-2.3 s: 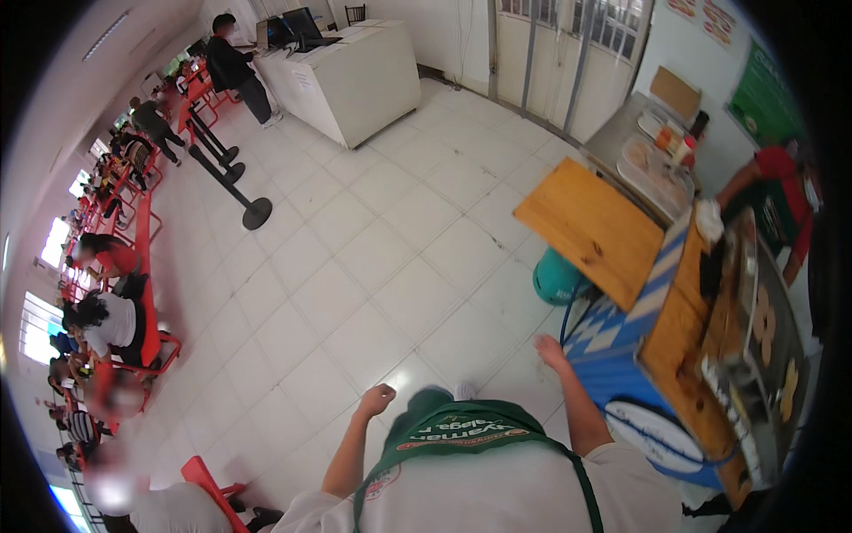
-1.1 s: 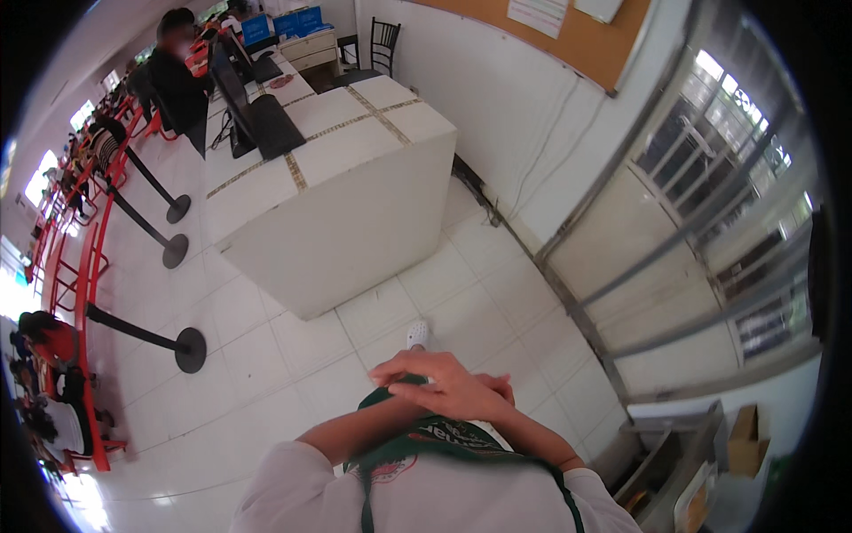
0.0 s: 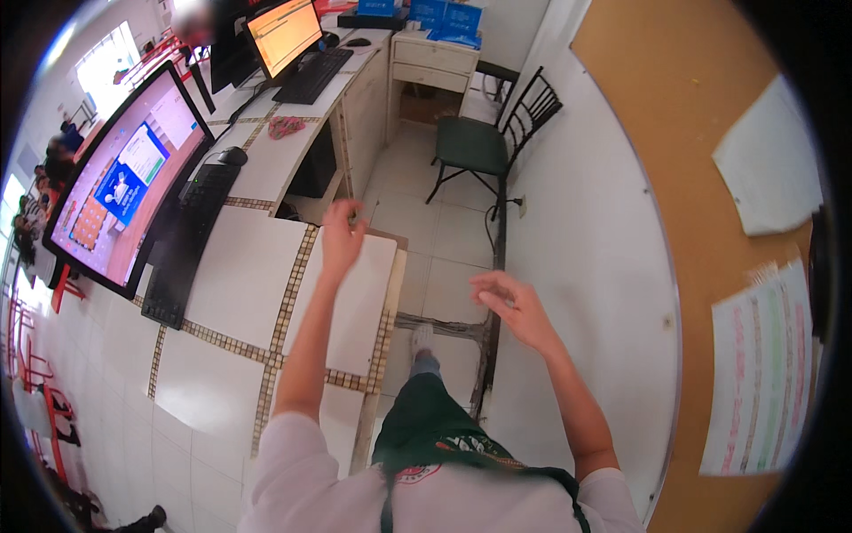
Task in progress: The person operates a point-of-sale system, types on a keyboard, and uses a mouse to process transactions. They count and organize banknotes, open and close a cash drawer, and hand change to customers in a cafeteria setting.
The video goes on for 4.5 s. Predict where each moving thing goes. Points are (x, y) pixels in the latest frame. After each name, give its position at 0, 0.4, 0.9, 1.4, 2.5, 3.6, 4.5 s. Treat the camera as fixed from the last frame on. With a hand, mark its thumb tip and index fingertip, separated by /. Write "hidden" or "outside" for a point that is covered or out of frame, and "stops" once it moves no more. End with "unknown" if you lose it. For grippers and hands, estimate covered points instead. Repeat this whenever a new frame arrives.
pink patterned rag: (285, 127) (284, 125) (286, 130) (281, 145) (287, 133) stops
left hand: (364, 224)/(358, 207) (297, 133)/(275, 125) (293, 144)/(283, 140) (288, 160)/(280, 157) (291, 126)/(279, 134) (299, 118)/(288, 124) (299, 117)/(289, 124)
right hand: (480, 298)/(471, 285) (429, 155)/(419, 149) (296, 131)/(285, 124) (319, 96)/(306, 93) (358, 47)/(355, 45) stops

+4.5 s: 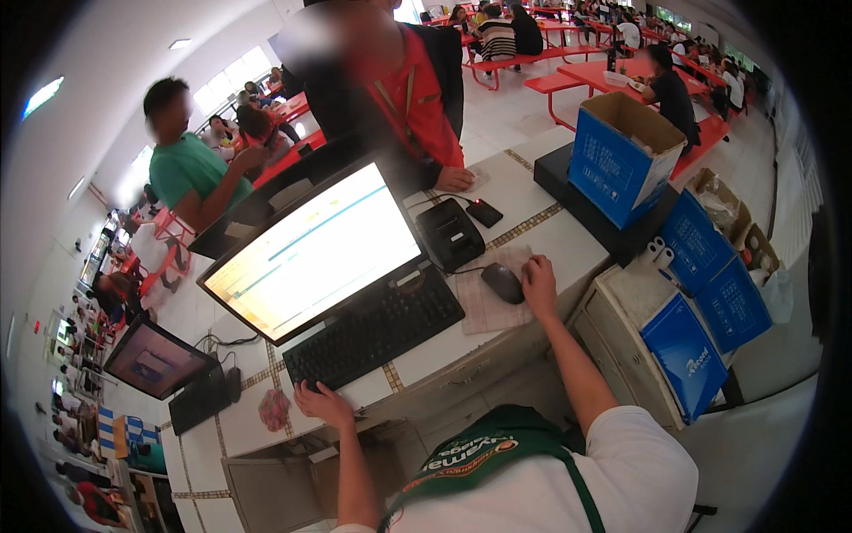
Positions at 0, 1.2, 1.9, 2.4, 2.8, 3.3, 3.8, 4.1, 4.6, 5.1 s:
right hand: (526, 271)/(527, 268) (528, 270)/(529, 268) (497, 291)/(491, 267) (506, 293)/(496, 272) (506, 295)/(494, 276) (504, 294)/(493, 275) (504, 294)/(494, 274) (500, 293)/(492, 273) (500, 293)/(491, 273) (452, 307)/(447, 302)

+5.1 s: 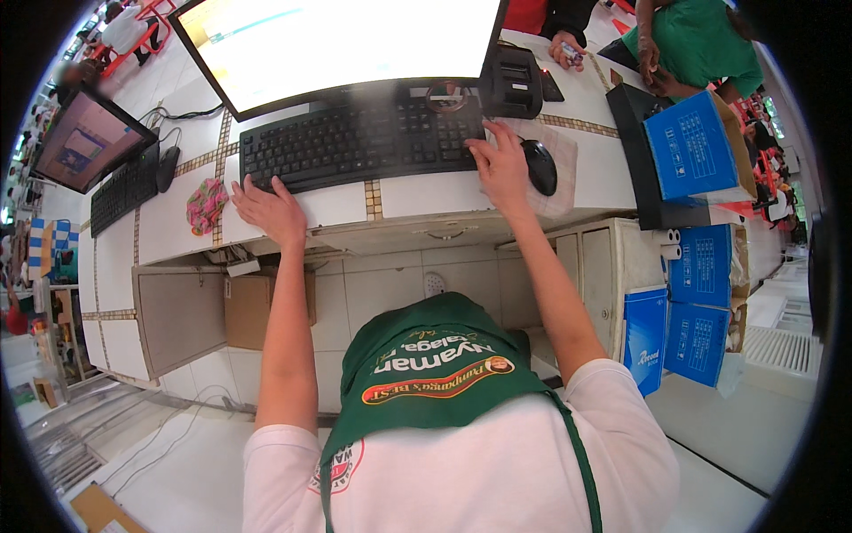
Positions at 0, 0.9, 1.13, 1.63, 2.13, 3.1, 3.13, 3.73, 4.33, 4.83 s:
black wired mouse: (539, 167) (539, 167) (539, 167) (539, 167) (539, 167) (539, 167) (539, 167) (530, 158) (528, 147) (525, 145)
right hand: (473, 153)/(469, 145) (464, 152)/(460, 145) (472, 152)/(468, 144) (481, 138)/(474, 128) (456, 143)/(450, 136) (469, 173)/(482, 153) (468, 173)/(484, 152) (515, 169)/(531, 136) (519, 160)/(525, 131) (515, 156)/(520, 131)

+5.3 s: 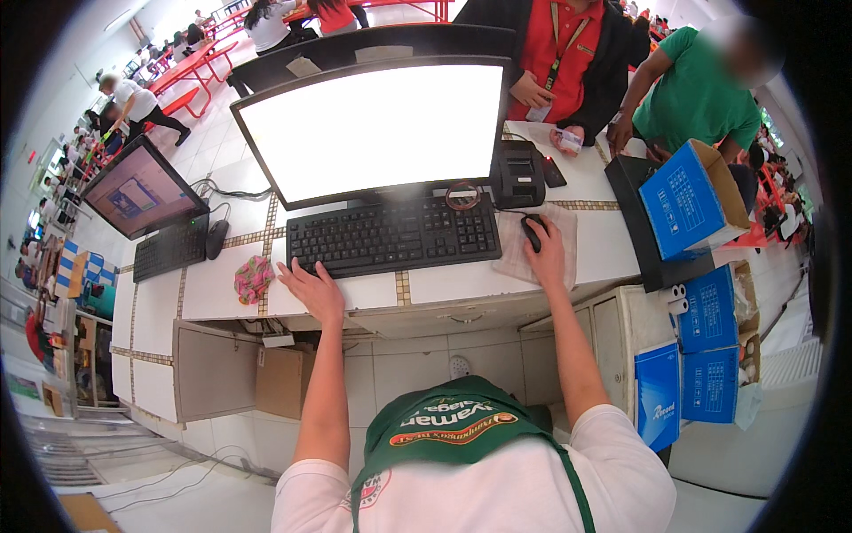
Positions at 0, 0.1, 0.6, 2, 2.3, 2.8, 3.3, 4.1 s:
right hand: (527, 242)/(529, 220) (527, 242)/(530, 220) (523, 240)/(541, 206) (528, 234)/(539, 222) stops

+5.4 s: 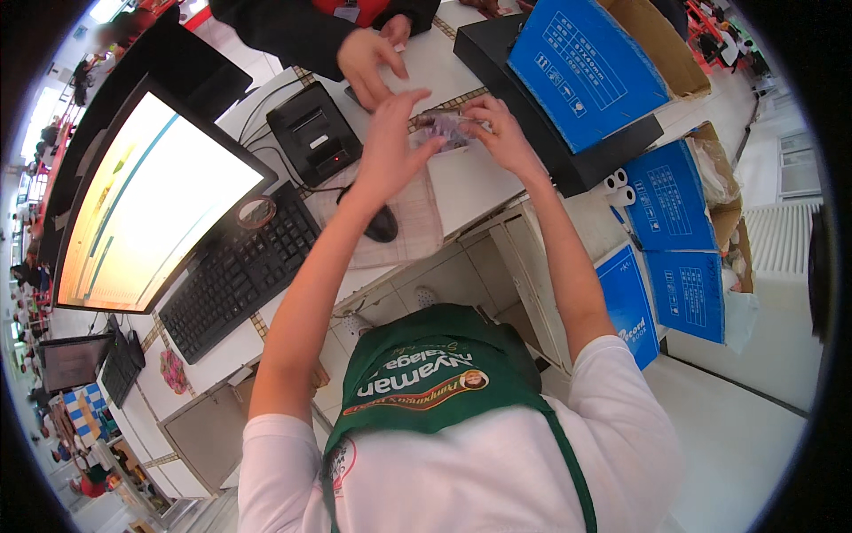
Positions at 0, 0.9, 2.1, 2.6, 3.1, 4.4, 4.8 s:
bunch of purple banknotes: (445, 131) (370, 142) (375, 173) (408, 177) (372, 173) (429, 203) (415, 227)
left hand: (438, 138)/(426, 92) (346, 88)/(374, 85) (401, 131)/(390, 125) (412, 147)/(405, 144) (386, 141)/(377, 130) (438, 166)/(421, 143) (420, 181)/(412, 169)
right hand: (462, 126)/(462, 116) (398, 184)/(397, 172) (435, 146)/(431, 130) (453, 95)/(457, 87) (406, 125)/(417, 115) (450, 146)/(447, 147) (434, 149)/(435, 142)

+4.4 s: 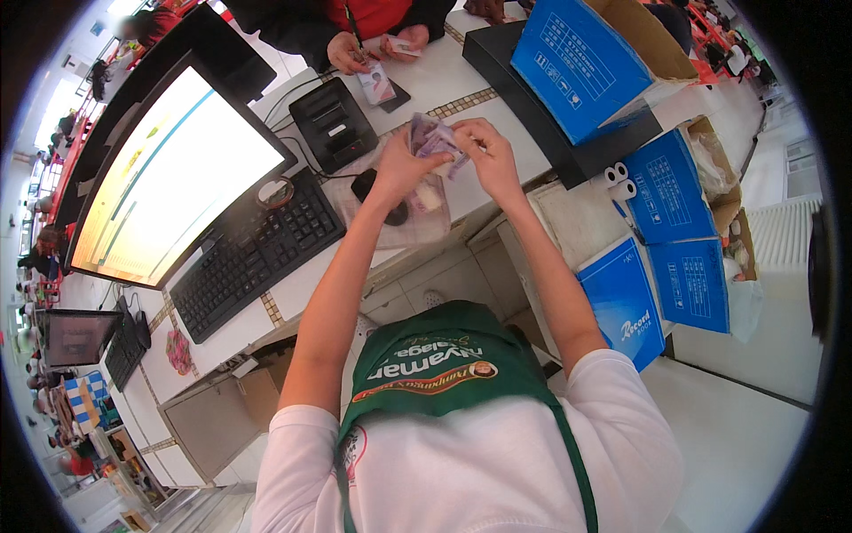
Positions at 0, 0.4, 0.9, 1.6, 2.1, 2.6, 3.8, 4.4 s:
bunch of purple banknotes: (433, 149) (420, 168) (414, 173) (407, 171) (360, 192) (289, 281) (260, 309) (263, 305)
left hand: (446, 157)/(431, 136) (430, 171)/(422, 160) (407, 160)/(405, 150) (379, 142)/(383, 142) (315, 172)/(337, 188) (280, 274)/(289, 260) (256, 299)/(266, 304) (263, 296)/(273, 301)
right hand: (458, 137)/(456, 139) (443, 140)/(444, 135) (445, 131)/(442, 128) (410, 145)/(408, 138) (366, 162)/(361, 160) (282, 263)/(275, 238) (334, 209)/(333, 205) (320, 201)/(317, 193)

